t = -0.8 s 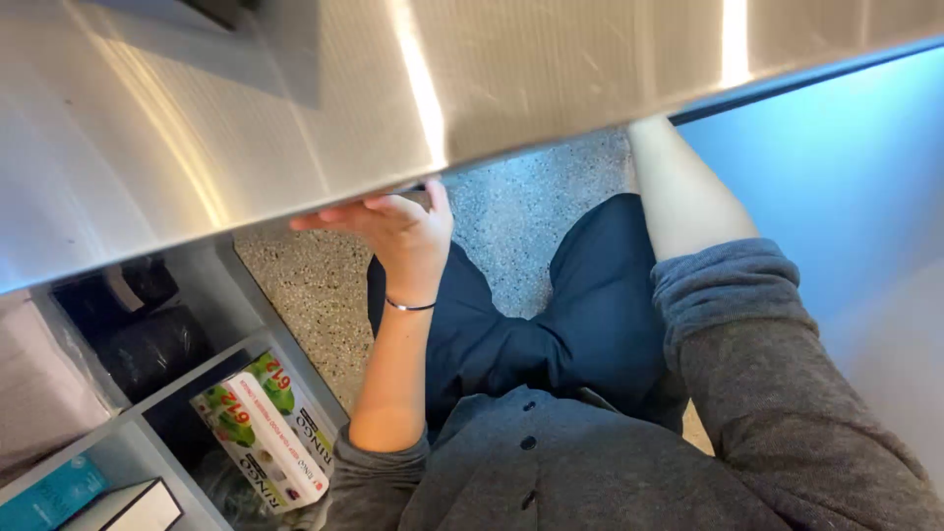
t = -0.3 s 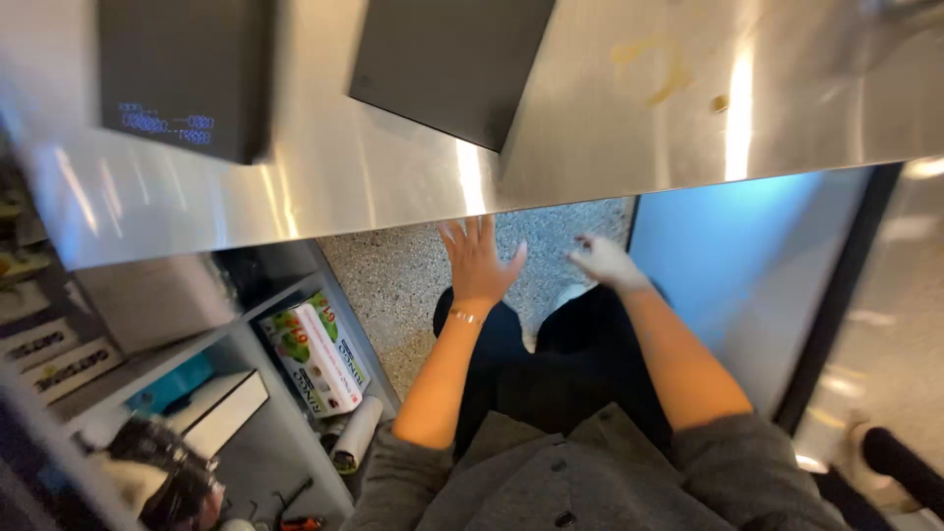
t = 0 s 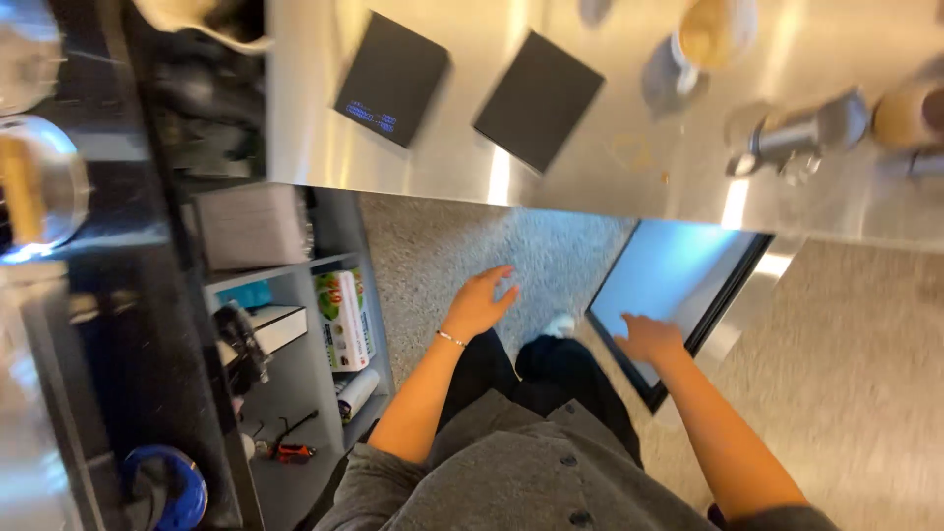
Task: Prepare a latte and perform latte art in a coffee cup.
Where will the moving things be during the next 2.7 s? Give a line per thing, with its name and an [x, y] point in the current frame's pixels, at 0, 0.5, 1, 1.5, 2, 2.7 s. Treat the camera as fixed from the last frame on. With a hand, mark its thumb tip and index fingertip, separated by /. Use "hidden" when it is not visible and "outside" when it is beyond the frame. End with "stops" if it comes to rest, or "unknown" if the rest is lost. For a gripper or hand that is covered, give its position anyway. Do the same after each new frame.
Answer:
black digital scale with blue display: [391, 80] [402, 62] outside outside stops
black square scale: [538, 100] [538, 100] [523, 88] [347, 42] [318, 12] [535, 129]
fridge door with black seal: [681, 295] [615, 247] hidden hidden hidden hidden
left hand: [516, 291]/[511, 268] [432, 114]/[378, 41] [399, 6]/outside outside [328, 33]/[328, 4] [863, 409]/[859, 405]
right hand: [615, 341]/[622, 313] [550, 319]/[570, 279] [500, 155]/[523, 43] [384, 142]/[350, 48] [373, 161]/[365, 112] [773, 409]/[781, 397]

